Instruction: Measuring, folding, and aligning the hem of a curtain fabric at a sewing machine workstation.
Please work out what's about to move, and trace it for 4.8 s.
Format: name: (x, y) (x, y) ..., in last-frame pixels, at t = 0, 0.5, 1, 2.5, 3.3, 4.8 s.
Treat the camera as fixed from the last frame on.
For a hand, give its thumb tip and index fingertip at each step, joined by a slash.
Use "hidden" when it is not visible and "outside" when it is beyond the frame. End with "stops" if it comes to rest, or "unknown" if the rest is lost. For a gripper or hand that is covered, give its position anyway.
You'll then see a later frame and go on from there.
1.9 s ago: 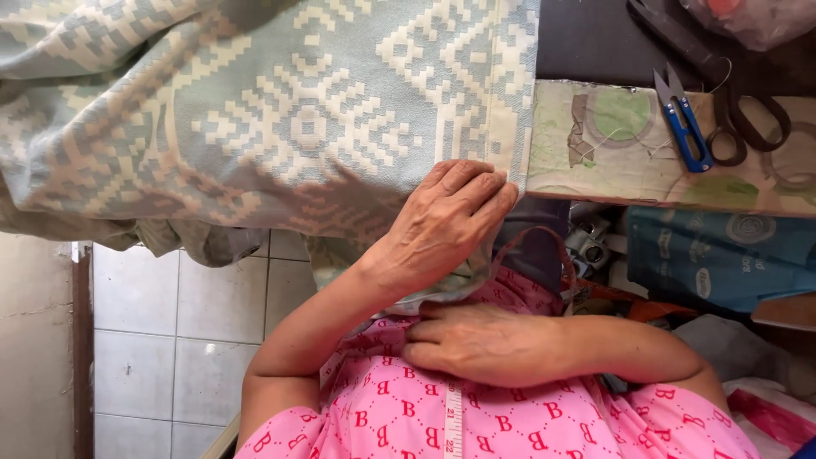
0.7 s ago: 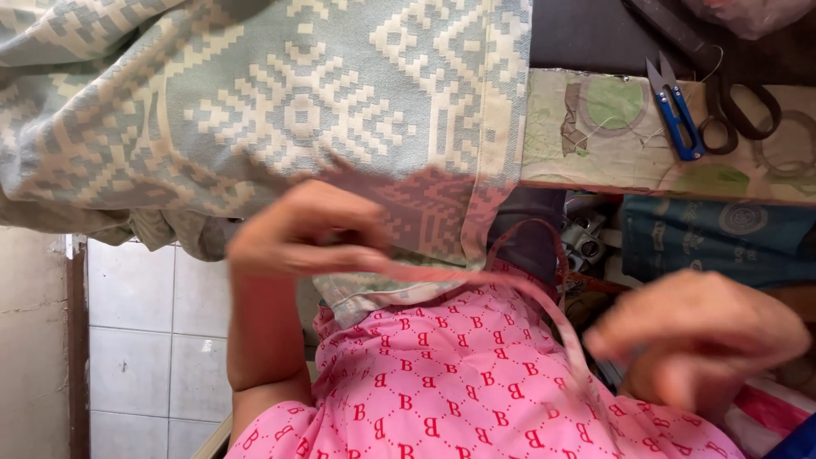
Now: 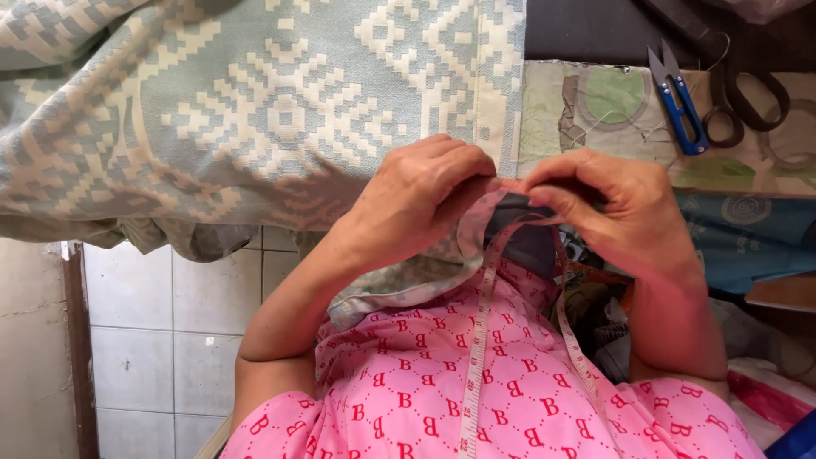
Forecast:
pale green patterned curtain fabric: (284, 115) (284, 115) (284, 115) (269, 55) (272, 55) (247, 45)
pink and white measuring tape: (491, 255) (493, 240) (490, 235) (449, 349) stops
left hand: (486, 176)/(477, 177) (480, 205)/(491, 180) (478, 201)/(485, 179) (472, 163)/(486, 156) (462, 147)/(479, 136) (462, 55)/(477, 50)
right hand: (536, 199)/(531, 174) (542, 149)/(534, 147) (537, 154)/(529, 150) (490, 103)/(493, 46) (494, 80)/(489, 23) (497, 44)/outside

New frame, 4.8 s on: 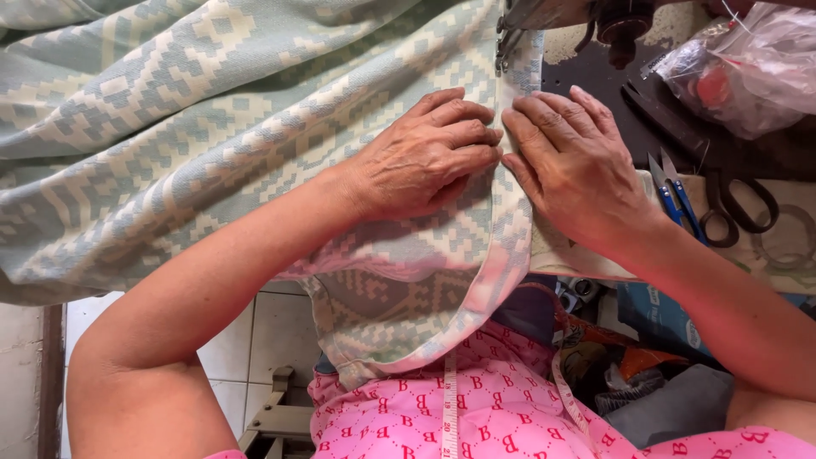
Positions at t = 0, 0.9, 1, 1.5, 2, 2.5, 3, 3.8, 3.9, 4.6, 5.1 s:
pale green patterned curtain fabric: (274, 147) (256, 160) (253, 171) (232, 167) (226, 152) (279, 164) (290, 163) stops
left hand: (475, 165)/(489, 163) (474, 134)/(489, 124) (451, 146)/(465, 125) (390, 181)/(367, 100) (367, 131)/(376, 64) (452, 245)/(482, 208) (496, 270)/(513, 254) (502, 266)/(507, 255) (498, 265)/(506, 255) (499, 257)/(506, 254) (490, 249)/(509, 232)
right hand: (506, 154)/(506, 113) (531, 132)/(525, 91) (546, 182)/(543, 143) (458, 431)/(459, 418) (471, 342)/(461, 334) (473, 359)/(469, 317) (495, 321)/(499, 296) (507, 191)/(507, 111) (509, 222)/(509, 150) (553, 277)/(539, 262) (503, 278)/(509, 273)

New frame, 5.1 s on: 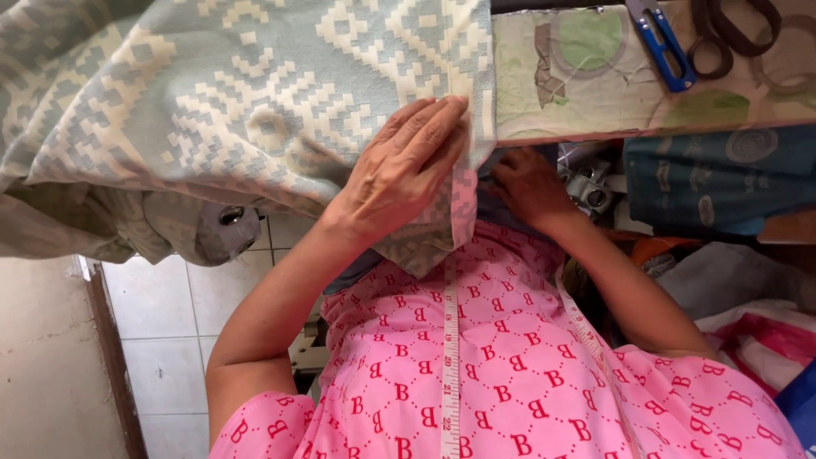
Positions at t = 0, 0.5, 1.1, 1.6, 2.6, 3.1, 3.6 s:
pink and white measuring tape: (450, 329) (450, 329) (507, 324) (479, 262) (464, 238) (499, 223) (487, 209)
left hand: (454, 142)/(467, 115) (441, 140)/(461, 121) (458, 229)/(482, 209) (302, 317)/(314, 310) (418, 223)/(407, 221) unknown
right hand: (492, 186)/(498, 180) (457, 340)/(423, 342) (498, 255)/(476, 249) (592, 269)/(555, 280) (488, 231)/(473, 215) (528, 42)/(526, 48) (535, 34)/(538, 42)

